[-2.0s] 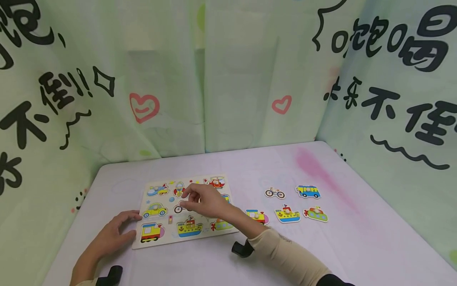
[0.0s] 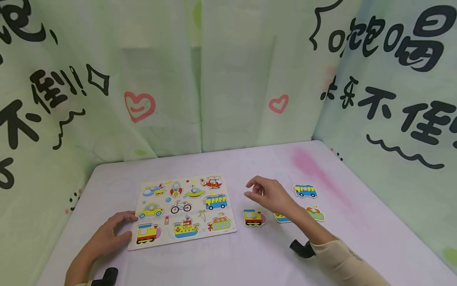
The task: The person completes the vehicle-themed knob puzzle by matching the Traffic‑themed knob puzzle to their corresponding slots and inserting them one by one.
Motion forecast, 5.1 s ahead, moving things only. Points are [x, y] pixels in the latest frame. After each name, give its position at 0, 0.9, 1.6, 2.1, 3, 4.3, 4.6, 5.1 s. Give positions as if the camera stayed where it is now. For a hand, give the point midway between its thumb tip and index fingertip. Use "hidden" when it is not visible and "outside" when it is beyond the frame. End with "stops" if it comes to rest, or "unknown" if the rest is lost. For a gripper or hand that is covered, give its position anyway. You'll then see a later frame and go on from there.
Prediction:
bicycle puzzle piece: [272, 192] [272, 192] [271, 191] [271, 192] [270, 190] [255, 184] [251, 183] [239, 183]
right hand: [252, 191] [271, 190] [275, 190] [275, 190] [274, 189] [259, 182] [255, 181] [243, 180]

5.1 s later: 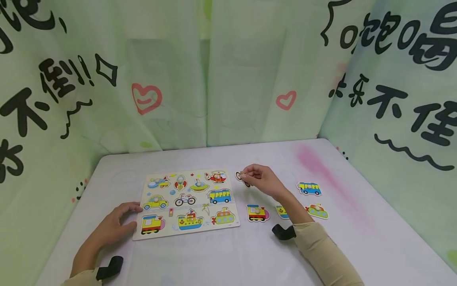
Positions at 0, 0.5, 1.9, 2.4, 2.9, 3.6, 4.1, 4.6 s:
bicycle puzzle piece: [243, 179] [224, 182] [188, 195] [184, 198] stops
right hand: [247, 176] [229, 179] [194, 193] [190, 196] [189, 198] [189, 199] [190, 197] [202, 193]

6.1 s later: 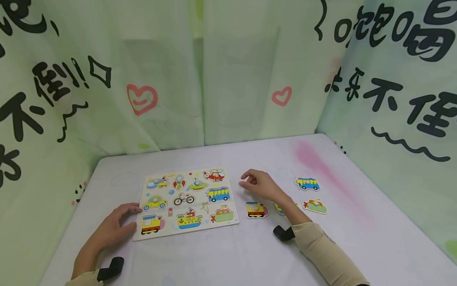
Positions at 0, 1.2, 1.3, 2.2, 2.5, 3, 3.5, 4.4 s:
right hand: [247, 181] [285, 176] [288, 176] [309, 178] [311, 180] [309, 182] [310, 182] [305, 175]

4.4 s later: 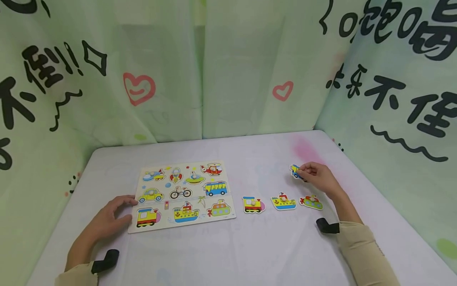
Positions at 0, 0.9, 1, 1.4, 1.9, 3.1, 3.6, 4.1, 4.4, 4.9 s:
blue bus puzzle piece: [300, 173] [263, 177] [259, 177] [249, 178] [237, 179] [216, 188] stops
right hand: [303, 172] [268, 176] [264, 176] [253, 177] [242, 177] [224, 185] [219, 186] [220, 187] [220, 186] [230, 182]

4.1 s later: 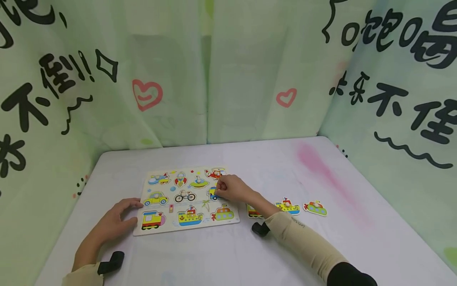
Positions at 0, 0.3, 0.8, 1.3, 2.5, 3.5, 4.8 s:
red and yellow train puzzle piece: [255, 211] [255, 211] [255, 211] [255, 211] [256, 209] [255, 207] [221, 207]
right hand: [224, 191] [224, 190] [234, 186] [249, 195] [260, 207] [259, 205] [224, 206]

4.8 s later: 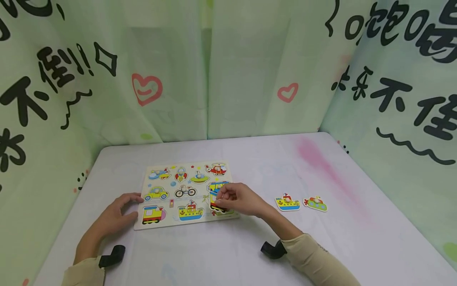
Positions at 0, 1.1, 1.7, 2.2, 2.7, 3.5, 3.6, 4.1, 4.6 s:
red and yellow train puzzle piece: [221, 203] [186, 206] [169, 210] [162, 208] [154, 215] stops
right hand: [224, 202] [190, 206] [174, 208] [168, 207] [162, 211] [157, 213] [156, 212] [161, 211] [169, 210]

